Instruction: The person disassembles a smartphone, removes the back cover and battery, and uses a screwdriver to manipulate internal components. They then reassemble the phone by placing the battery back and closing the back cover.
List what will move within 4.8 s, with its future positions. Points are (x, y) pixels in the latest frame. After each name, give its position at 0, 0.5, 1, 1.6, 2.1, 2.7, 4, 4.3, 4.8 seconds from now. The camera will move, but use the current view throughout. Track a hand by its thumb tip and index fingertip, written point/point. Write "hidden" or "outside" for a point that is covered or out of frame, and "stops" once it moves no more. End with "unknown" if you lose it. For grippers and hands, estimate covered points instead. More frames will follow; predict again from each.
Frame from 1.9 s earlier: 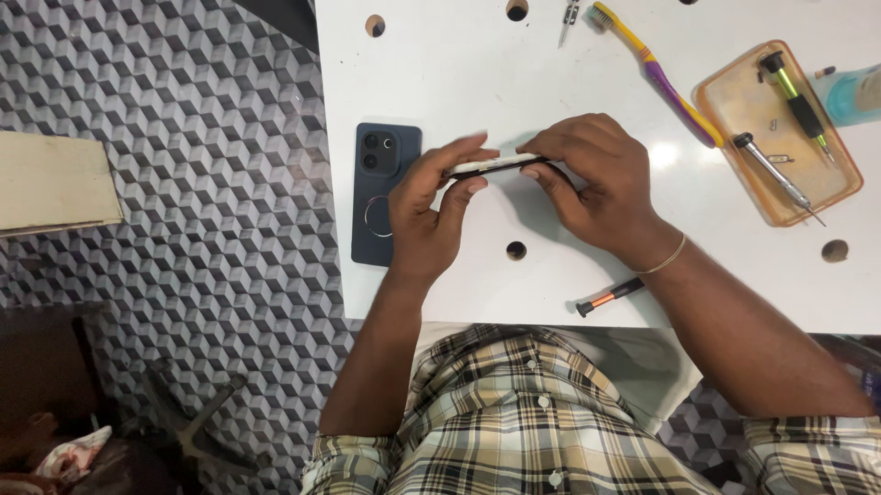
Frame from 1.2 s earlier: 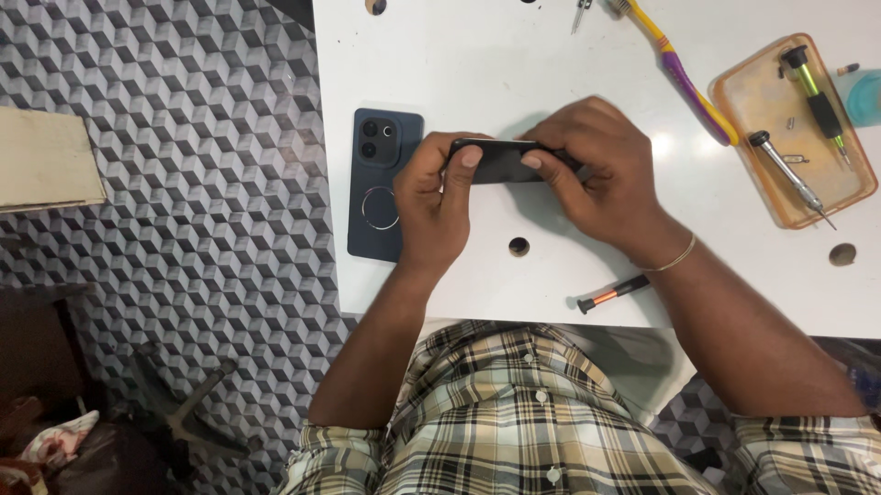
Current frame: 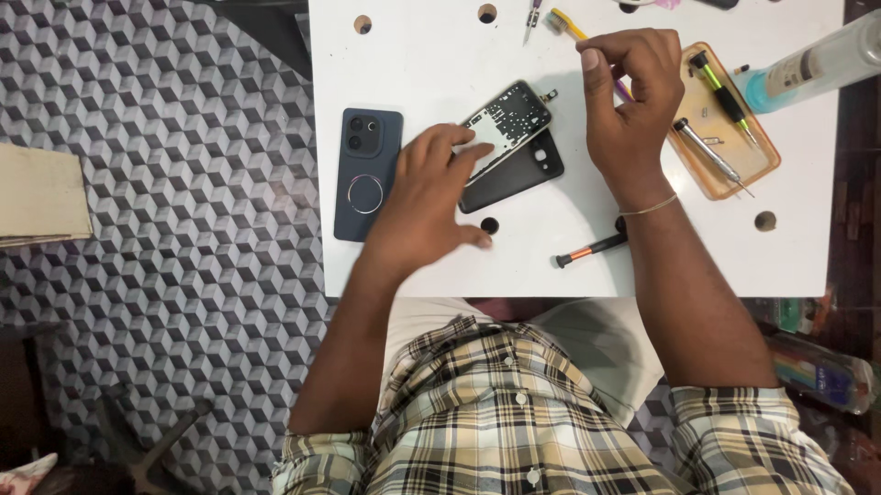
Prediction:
opened smartphone with exposed internals: (501, 128) (495, 131) (495, 131) (546, 107) (564, 106) stops
black phone back cover: (515, 172) (515, 172) (515, 172) (540, 156) (555, 162) (590, 132) stops
blue smartphone with ring on its case: (368, 175) (368, 175) (368, 175) (402, 190) (416, 154) (394, 144) (423, 156) stops
orange and black screwdriver: (593, 249) (591, 223) (628, 141) (627, 157) stops
left hand: (494, 246)/(495, 156) (561, 242)/(570, 223) (436, 185)/(362, 148) (412, 191)/(395, 160) (338, 146)/(455, 115) (329, 123)/(442, 106) (354, 136)/(455, 116) (354, 134)/(459, 117) (351, 129)/(457, 115)
right hand: (585, 50)/(583, 59) (609, 198)/(605, 167) (620, 169)/(638, 141) (513, 189)/(497, 145) (545, 191)/(567, 124) (548, 186)/(566, 130) (437, 237)/(447, 178) (441, 237)/(446, 185) (444, 235)/(451, 189)

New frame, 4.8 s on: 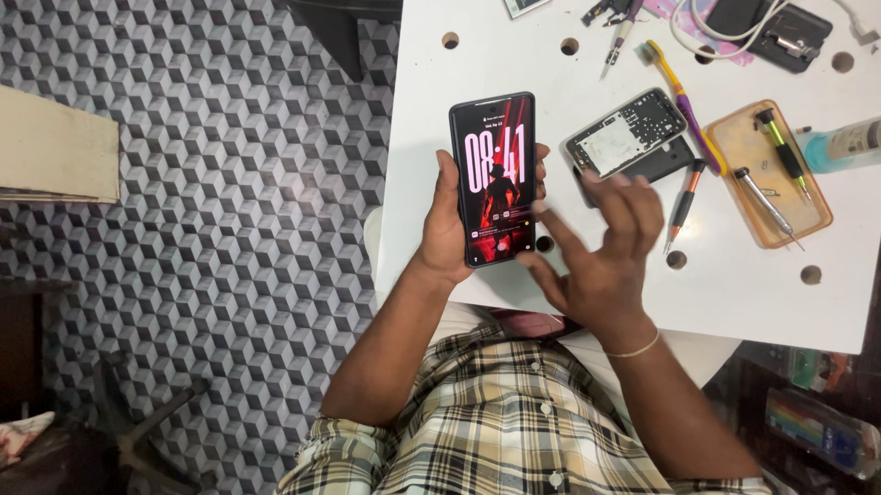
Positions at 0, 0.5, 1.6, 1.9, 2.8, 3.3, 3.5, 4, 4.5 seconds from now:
blue smartphone with ring on its case: (494, 179) (498, 180) (486, 209) (469, 202) stops
orange and black screwdriver: (683, 206) (683, 206) (683, 206) (715, 215) (771, 178) stops
left hand: (433, 146)/(536, 146) (436, 154)/(535, 149) (508, 236)/(472, 187) (503, 239)/(479, 197) (499, 237)/(480, 203) (493, 235)/(478, 202) (490, 228)/(470, 194) (477, 218)/(448, 185) (479, 220)/(449, 183)
right hand: (505, 258)/(521, 215) (516, 270)/(532, 229) (682, 264)/(708, 236) (706, 268)/(724, 235) (806, 208)/(812, 202) (734, 202)/(742, 190) (687, 199)/(694, 189) (670, 201)/(675, 188) (642, 215)/(659, 177)

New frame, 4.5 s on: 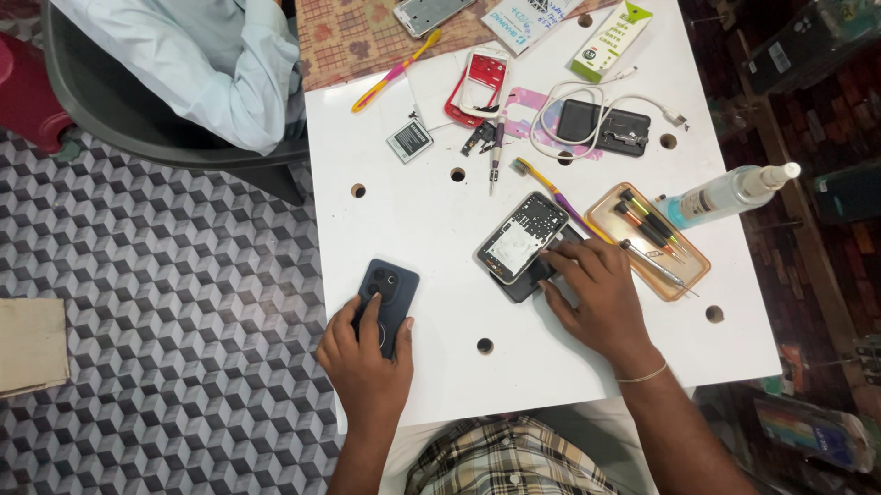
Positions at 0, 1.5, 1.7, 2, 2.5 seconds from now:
small black phone: hidden hidden hidden (511, 304) (545, 345)
left hand: (409, 323)/(373, 298) (417, 334)/(371, 311) (416, 337)/(372, 313) (414, 322)/(370, 295) (529, 382)/(507, 317)
right hand: (545, 285)/(546, 253) (478, 23)/(501, 6) (480, 28)/(511, 4) (539, 323)/(544, 278) (567, 377)/(557, 324)

